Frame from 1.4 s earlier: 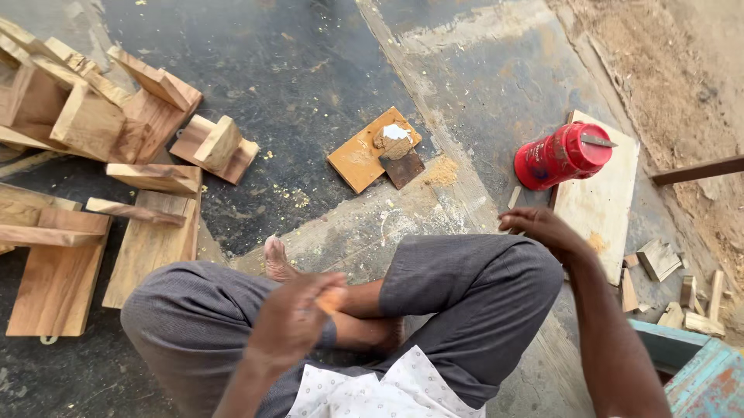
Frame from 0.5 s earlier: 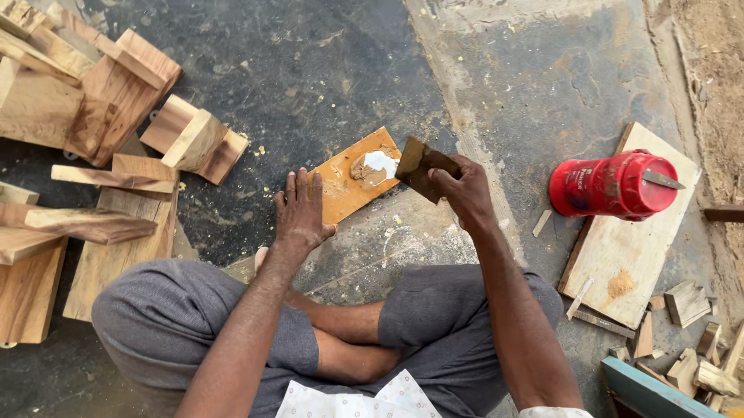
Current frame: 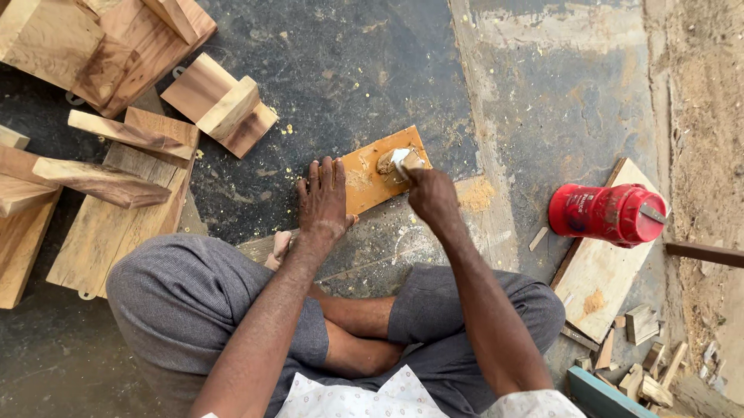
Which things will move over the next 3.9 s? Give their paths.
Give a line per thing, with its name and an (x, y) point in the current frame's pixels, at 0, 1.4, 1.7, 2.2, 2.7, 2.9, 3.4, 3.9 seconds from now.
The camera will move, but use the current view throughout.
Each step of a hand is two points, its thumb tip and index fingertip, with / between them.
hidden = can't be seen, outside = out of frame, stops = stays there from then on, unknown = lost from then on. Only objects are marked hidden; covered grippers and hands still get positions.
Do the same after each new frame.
flat metal putty scraper: (403, 170) (418, 137) (399, 176) (422, 148) (420, 167) (407, 139) (411, 132) (418, 135)
left hand: (358, 223)/(336, 158) (368, 217)/(346, 151) (369, 216)/(346, 148) (369, 214)/(347, 146) stops
right hand: (416, 174)/(410, 175) (427, 143)/(414, 140) (404, 174)/(394, 169) (433, 160)/(420, 149) (438, 167)/(423, 161) (420, 148)/(407, 145) (428, 158)/(410, 140) (434, 146)/(422, 142)

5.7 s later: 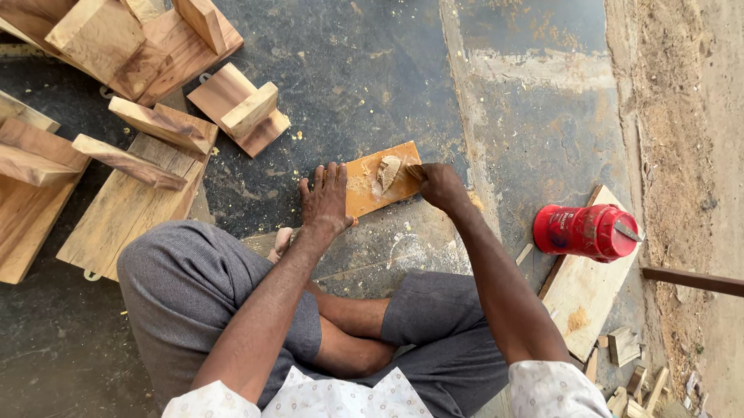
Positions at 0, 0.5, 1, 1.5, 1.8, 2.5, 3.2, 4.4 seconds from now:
flat metal putty scraper: (414, 172) (394, 178) (430, 211) (434, 204) (433, 213) (444, 200) (383, 226) (340, 290)
pale wooden wall shelf: (130, 194) (130, 194) (130, 194) (130, 194) (130, 194) (131, 211) (323, 233) (263, 241)
left hand: (358, 228)/(341, 160) (359, 228)/(342, 158) (368, 218)/(352, 171) outside (19, 189)/outside (45, 230)/(53, 224) (307, 190)/(299, 188) (240, 162)/(293, 187)
right hand: (414, 181)/(407, 183) (408, 187)/(393, 163) (441, 208)/(437, 194) (442, 206)/(436, 188) (441, 215)/(437, 199) (466, 204)/(453, 182) (398, 210)/(390, 196) (335, 293)/(337, 271)

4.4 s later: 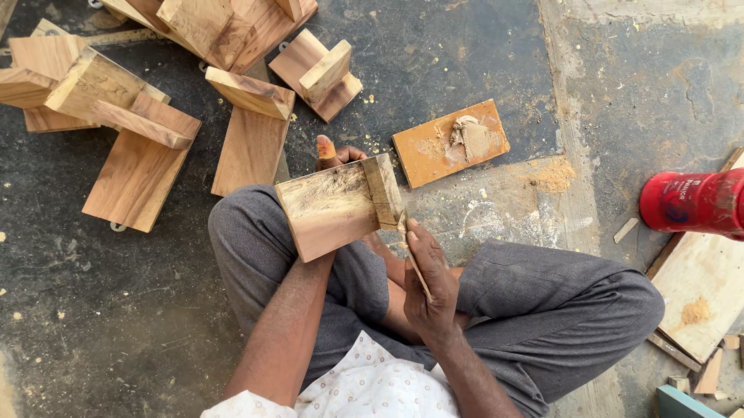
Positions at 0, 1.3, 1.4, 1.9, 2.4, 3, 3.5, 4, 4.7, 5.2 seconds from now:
flat metal putty scraper: (415, 258) (443, 221) (425, 227) (419, 178) (427, 173) (499, 221) (457, 207) (443, 209) (436, 220) (440, 231)
pale wooden wall shelf: (339, 207) (350, 197) (347, 197) (348, 198) (350, 198) (395, 183) (399, 189) (400, 190) (397, 197) (395, 184)
left hand: (317, 131)/(367, 156) (337, 142)/(359, 147) (344, 141)/(367, 149) (342, 144)/(372, 156) (345, 142)/(370, 145) (414, 147)/(397, 156) (422, 146)/(397, 177) (412, 141)/(397, 179) (407, 140)/(397, 179) (408, 127)/(396, 175)
right hand: (409, 261)/(412, 237) (464, 241)/(419, 216) (462, 249)/(415, 222) (450, 187)/(405, 169) (444, 181)/(413, 169) (495, 229)/(485, 205) (476, 227)/(441, 207) (455, 222)/(443, 208) (442, 231)/(442, 222) (460, 241)/(437, 210)

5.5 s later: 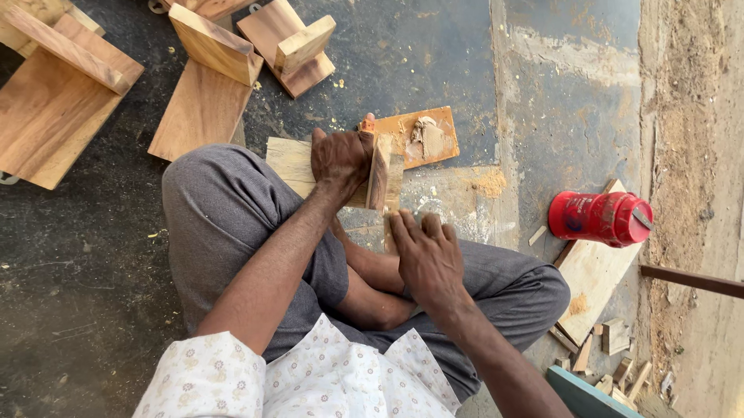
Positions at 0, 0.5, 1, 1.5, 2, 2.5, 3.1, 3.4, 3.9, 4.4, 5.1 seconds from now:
flat metal putty scraper: (392, 231) (384, 230) (386, 218) (393, 187) (408, 194) (397, 243) (403, 219) (408, 218) (397, 239) (401, 212) (468, 267)
pale wooden wall shelf: (358, 173) (360, 177) (355, 187) (356, 183) (358, 185) (353, 180) (355, 178) (358, 179) (354, 177) (359, 181) (355, 189)
left hand: (377, 119)/(358, 163) (380, 124)/(359, 165) (366, 141)/(347, 169) (370, 123)/(355, 168) (372, 125)/(356, 166) (368, 117)/(353, 164) (368, 113)/(356, 162) (370, 112)/(356, 162) (367, 113)/(354, 159) (370, 116)/(356, 163) (377, 142)/(364, 140)
right hand: (404, 243)/(392, 214) (393, 247)/(387, 222) (390, 238)/(385, 234) (411, 200)/(399, 194) (426, 202)/(407, 194) (409, 254)/(395, 234) (396, 242)/(390, 210) (403, 240)/(395, 209) (409, 240)/(398, 211) (417, 228)/(397, 211) (473, 269)/(466, 247)

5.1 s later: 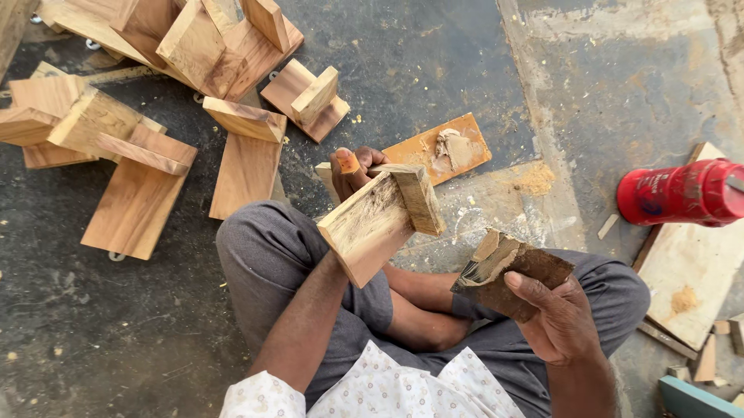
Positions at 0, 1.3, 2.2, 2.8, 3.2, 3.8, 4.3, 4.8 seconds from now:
flat metal putty scraper: (511, 276) (405, 237) (421, 238) (421, 240) (411, 248) (405, 233) (426, 234) (432, 237)
left hand: (384, 169)/(377, 167) (353, 165)/(340, 156) (380, 179)/(390, 185) (376, 181)/(388, 182) (378, 181)/(387, 186) (377, 181)/(388, 186) (377, 183)/(392, 187) (385, 188)/(394, 191)
right hand: (516, 278)/(507, 254) (401, 251)/(393, 227) (421, 251)/(423, 227) (420, 250)/(420, 225) (411, 258)/(409, 230) (404, 244)/(405, 214) (420, 241)/(422, 218) (425, 243)/(420, 225)

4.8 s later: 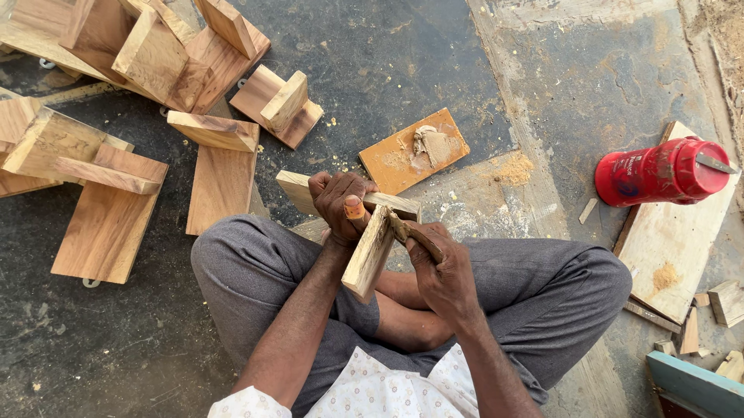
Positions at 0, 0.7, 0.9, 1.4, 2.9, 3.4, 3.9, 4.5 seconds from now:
flat metal putty scraper: (415, 236) (405, 240) (388, 254) (382, 290) (394, 235) (388, 263) (387, 265) (434, 248)
right hand: (408, 242)/(402, 224) (403, 250)/(397, 234) (386, 267)/(379, 242) (385, 284)/(370, 261) (403, 258)/(398, 232) (387, 267)/(384, 242) (385, 279)/(376, 256) (441, 260)/(430, 240)

